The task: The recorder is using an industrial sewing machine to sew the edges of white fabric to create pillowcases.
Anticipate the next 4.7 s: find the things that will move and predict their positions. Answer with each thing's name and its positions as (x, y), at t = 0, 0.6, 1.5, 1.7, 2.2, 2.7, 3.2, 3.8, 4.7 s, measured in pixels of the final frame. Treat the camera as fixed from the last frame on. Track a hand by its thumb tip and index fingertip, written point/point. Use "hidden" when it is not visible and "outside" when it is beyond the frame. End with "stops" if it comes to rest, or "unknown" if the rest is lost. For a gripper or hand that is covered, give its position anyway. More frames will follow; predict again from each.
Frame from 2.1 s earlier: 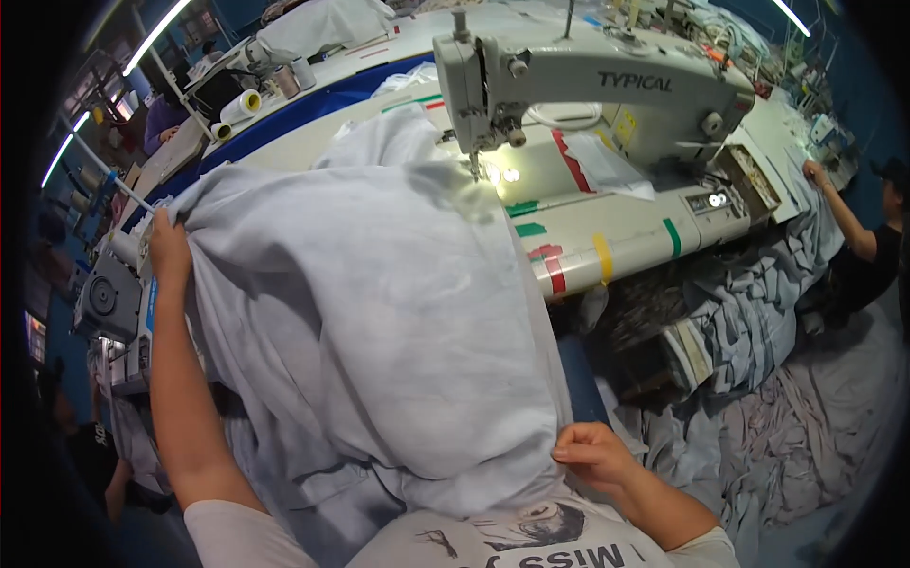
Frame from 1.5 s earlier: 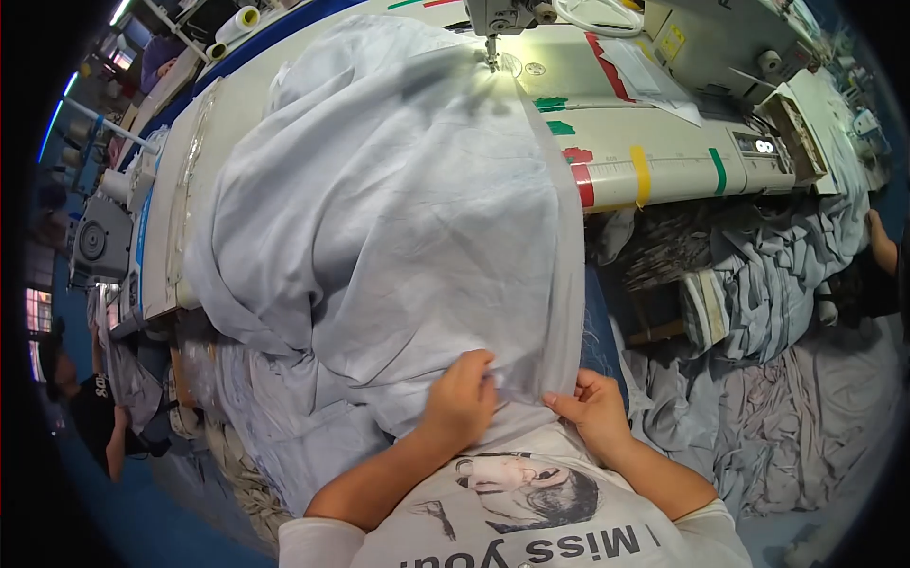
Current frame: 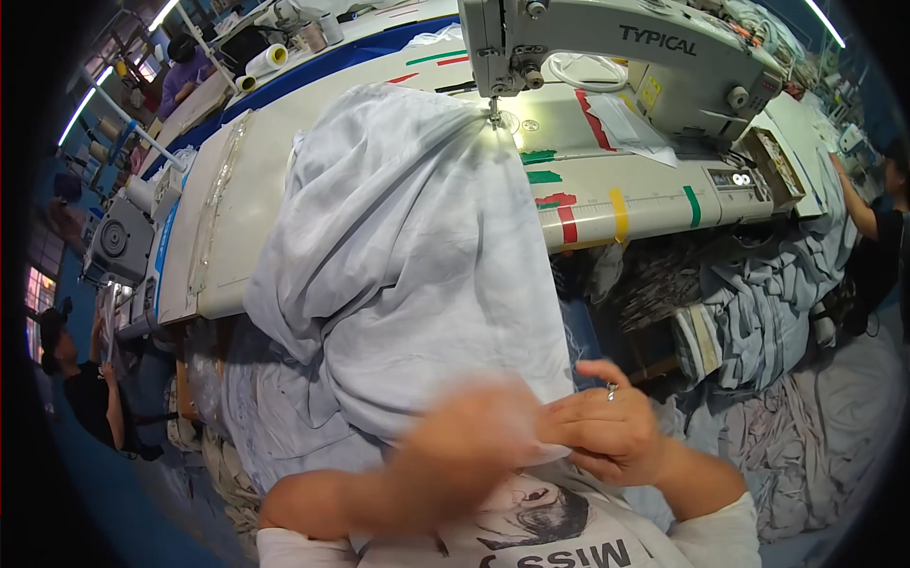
large white fabric: (412, 263) (422, 218) (419, 149) (417, 141) (403, 140) (379, 210) (369, 199) (374, 214) (377, 239)
left hand: (520, 438)/(525, 414) (337, 179)/(328, 172) (340, 83)/(331, 89) (339, 75)/(332, 79) (343, 143)/(322, 126) (292, 208)/(276, 166) (147, 75)/(138, 85) (230, 120)/(219, 111) (253, 197)/(244, 205)
right hand: (562, 451)/(549, 439) (540, 399)/(532, 395) (517, 236)/(503, 230) (512, 208)/(500, 201) (507, 220)/(499, 204) (493, 347)/(506, 307) (616, 406)/(583, 362) (500, 309)/(503, 290) (510, 315)/(525, 292)

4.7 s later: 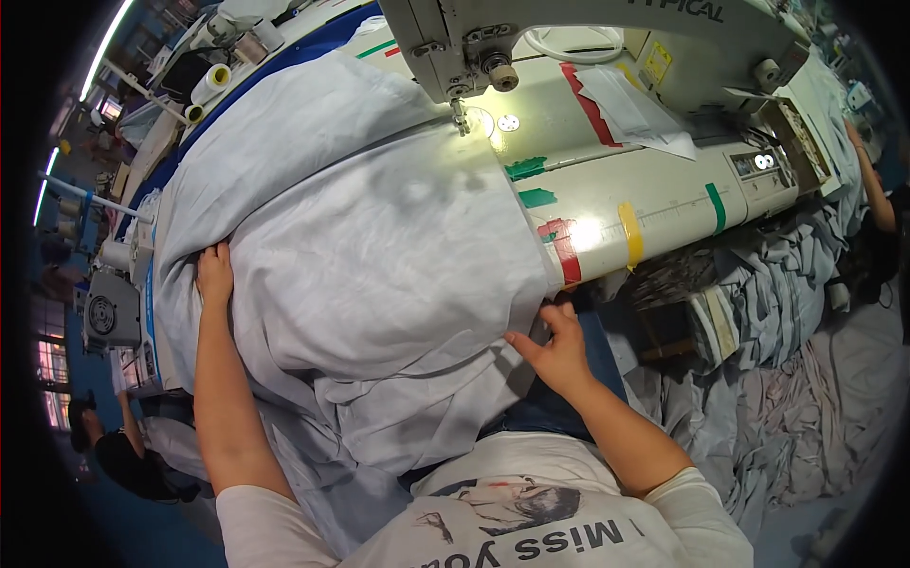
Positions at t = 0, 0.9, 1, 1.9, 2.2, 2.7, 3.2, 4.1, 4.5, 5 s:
large white fabric: (355, 270) (349, 238) (352, 228) (344, 220) (340, 240) (354, 248) (358, 215) (338, 253) (358, 254) (360, 270)
left hand: (221, 241)/(216, 249) (261, 221)/(254, 231) (259, 204)/(253, 214) (268, 168)/(259, 163) (254, 325)/(240, 315) (241, 253)/(232, 256) (244, 202)/(235, 207) (171, 257)/(162, 246) (196, 205)/(188, 211) (259, 289)/(204, 262)
right hand: (512, 340)/(525, 312) (545, 422)/(527, 425) (543, 408)/(526, 411) (475, 394)/(478, 386) (475, 431)/(473, 424) (561, 463)/(548, 467) (563, 400)/(536, 400) (564, 424)/(535, 402) (555, 494)/(537, 486) (545, 495)/(535, 497)

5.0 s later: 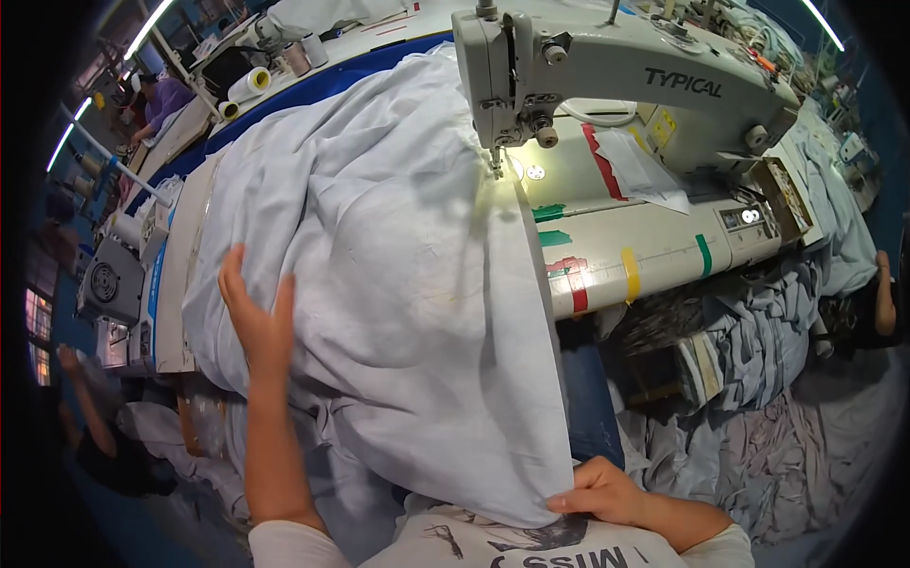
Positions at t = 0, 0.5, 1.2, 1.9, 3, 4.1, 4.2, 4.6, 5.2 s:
large white fabric: (391, 284) (369, 312) (398, 273) (395, 215) (400, 217) (370, 237) (361, 245) (374, 271) (388, 263)
left hand: (291, 285)/(240, 249) (359, 386)/(346, 365) (331, 290)/(321, 279) (329, 151)/(319, 153) (318, 180)/(308, 180) (293, 339)/(276, 329) (253, 310)/(249, 312) (148, 146)/(140, 148) (297, 252)/(283, 238)
right hand: (544, 503)/(533, 505) (534, 493)/(524, 497) (558, 478)/(553, 484) (546, 393)/(534, 392) (535, 376)/(521, 373) (435, 389)/(439, 378) (443, 400)/(445, 396) (590, 441)/(574, 438) (549, 482)/(539, 486)

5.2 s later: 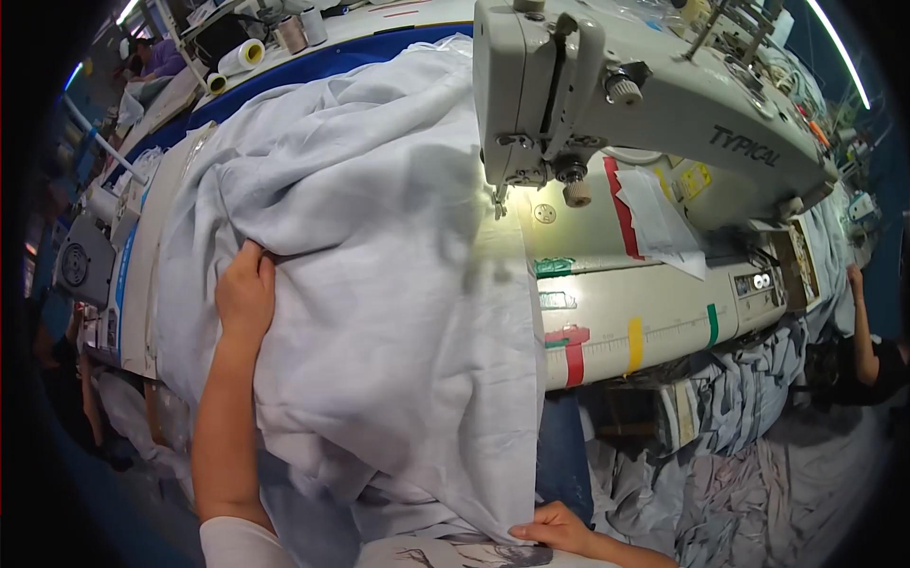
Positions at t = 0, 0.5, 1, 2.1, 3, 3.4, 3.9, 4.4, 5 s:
large white fabric: (363, 291) (368, 263) (373, 232) (362, 263) (369, 262) (370, 231) (360, 252) (353, 228) (351, 266)
left hand: (264, 263)/(250, 244) (260, 188)/(253, 185) (276, 131)/(263, 128) (286, 228)/(259, 194) (267, 173)/(256, 176) (287, 123)/(278, 125) (225, 270)/(211, 271) (190, 87)/(181, 95) (151, 241)/(144, 261)
right hand: (515, 530)/(505, 532) (500, 490)/(505, 502) (502, 450)/(500, 455) (488, 462)/(477, 468) (517, 470)/(507, 466) (520, 445)/(512, 439) (515, 467)/(510, 462) (500, 420)/(496, 425) (521, 409)/(497, 410)

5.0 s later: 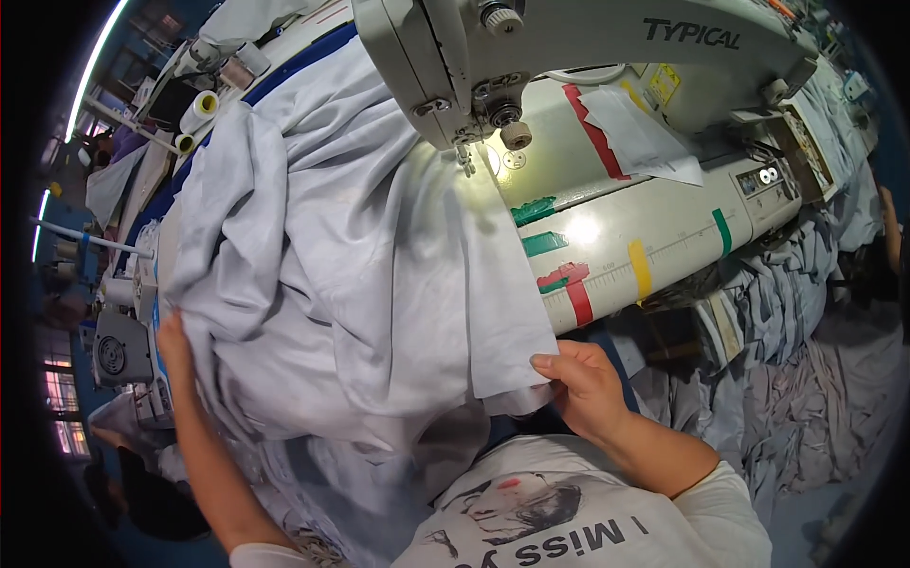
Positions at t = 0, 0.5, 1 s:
large white fabric: (355, 263) (342, 241) (334, 238)
left hand: (174, 305)/(174, 324) (343, 220)/(340, 189) (496, 365)/(519, 323)
right hand: (538, 358)/(516, 364) (527, 368)/(509, 369) (563, 380)/(559, 357)

